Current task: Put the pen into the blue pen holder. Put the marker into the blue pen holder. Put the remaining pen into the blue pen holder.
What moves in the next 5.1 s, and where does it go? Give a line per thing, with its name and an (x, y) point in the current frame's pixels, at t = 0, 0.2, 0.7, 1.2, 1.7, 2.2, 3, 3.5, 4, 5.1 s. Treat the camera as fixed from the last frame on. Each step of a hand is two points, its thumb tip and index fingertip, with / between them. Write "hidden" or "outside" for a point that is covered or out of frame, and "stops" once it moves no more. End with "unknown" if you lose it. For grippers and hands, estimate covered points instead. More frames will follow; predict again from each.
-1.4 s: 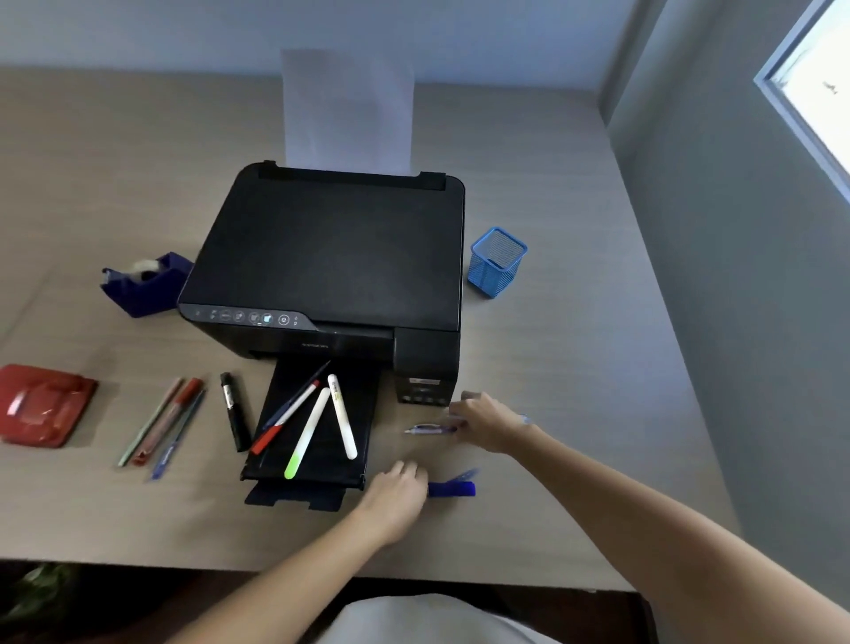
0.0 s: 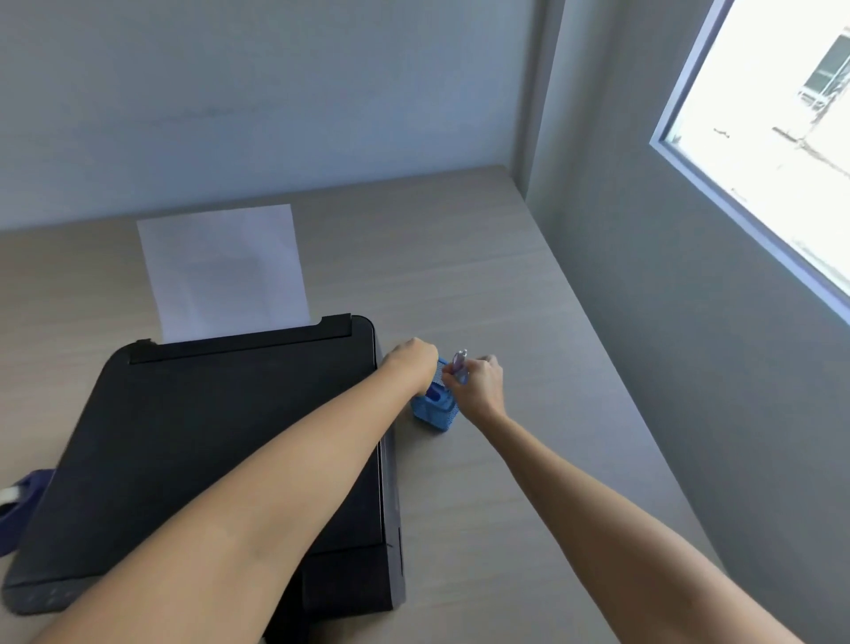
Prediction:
blue marker and blue pen: (433, 390) (432, 391) hidden hidden hidden hidden (416, 394) (416, 394) (416, 394) hidden
silver and light blue pens: (460, 368) (455, 377) (436, 393) (412, 413) (412, 413) (412, 413) hidden hidden hidden hidden
red pen and dark blue pen: outside outside outside outside outside outside (186, 525) (416, 362) (428, 378) (408, 378)
white and neon highlighters: outside outside outside outside outside outside (387, 516) (465, 386) (459, 393) (445, 406)
left hand: (419, 391)/(416, 376) (424, 397)/(419, 373) (279, 462)/(289, 425) outside outside/(181, 630) outside (175, 544)/(190, 530) (410, 363)/(417, 360) (420, 378)/(423, 367) outside
right hand: (445, 375)/(445, 377) (448, 376)/(447, 371) (349, 388)/(342, 375) outside outside outside (354, 493)/(362, 513) (456, 377)/(449, 381) (445, 390)/(445, 389) outside

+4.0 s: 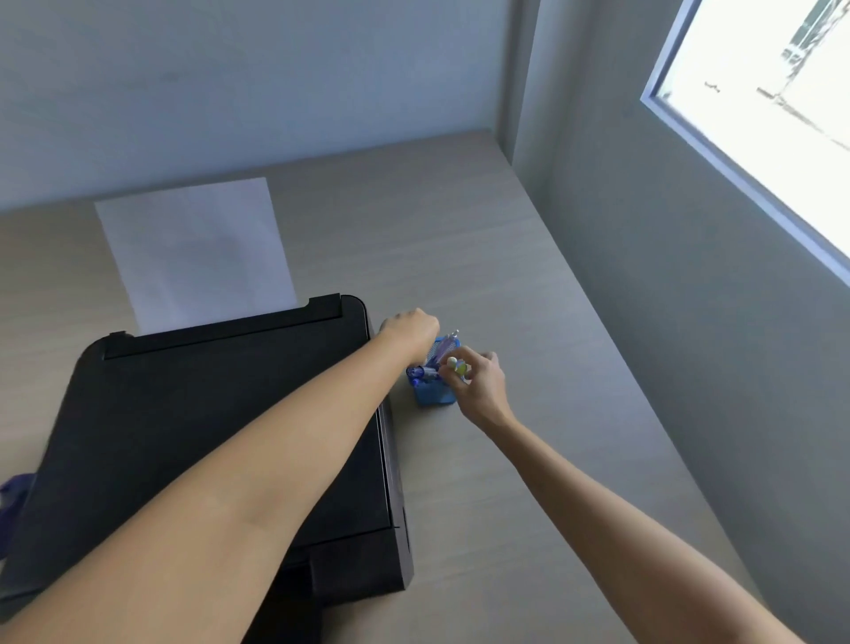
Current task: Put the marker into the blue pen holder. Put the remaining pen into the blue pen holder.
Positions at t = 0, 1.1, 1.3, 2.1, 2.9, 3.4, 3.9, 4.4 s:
red pen and dark blue pen: (425, 356) (422, 339) stops
white and neon highlighters: (457, 369) (444, 383) stops
red marker and green pen: outside outside outside outside outside outside (317, 384) (424, 352)
black marker and blue pen: outside outside outside outside outside outside (486, 365) (476, 334)
left hand: (417, 356)/(419, 345) outside outside outside outside outside (328, 361)/(330, 376) (410, 339)/(416, 339)
right hand: (443, 367)/(442, 366) outside outside outside outside outside (487, 322)/(479, 328) (468, 307)/(471, 313)

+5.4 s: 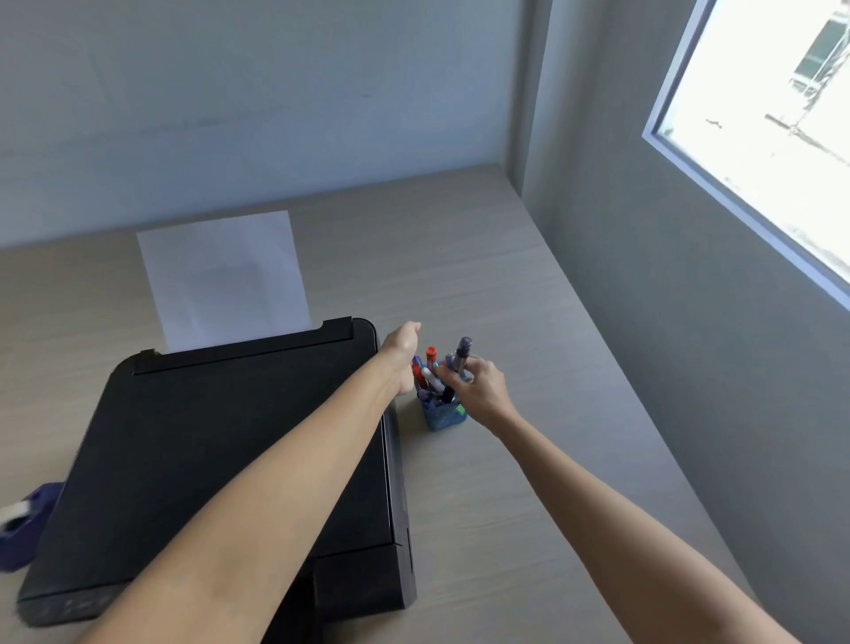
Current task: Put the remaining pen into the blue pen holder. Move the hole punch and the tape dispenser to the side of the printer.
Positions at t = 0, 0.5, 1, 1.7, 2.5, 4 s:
blue pen holder: (442, 401) (448, 398) (445, 383) (422, 403) stops
red hole punch: outside outside outside outside outside (473, 464)
blue tape dispenser: (25, 528) (25, 528) (25, 528) (25, 528) (23, 531) (566, 383)
left hand: (424, 328)/(421, 338) (416, 343)/(441, 367) (413, 332)/(438, 351) (42, 396)/(94, 396) outside (449, 461)/(454, 455)
right hand: (436, 365)/(440, 374) (463, 403)/(469, 354) (465, 391)/(464, 353) (203, 379)/(206, 323) (39, 550)/(44, 499) (566, 392)/(600, 385)

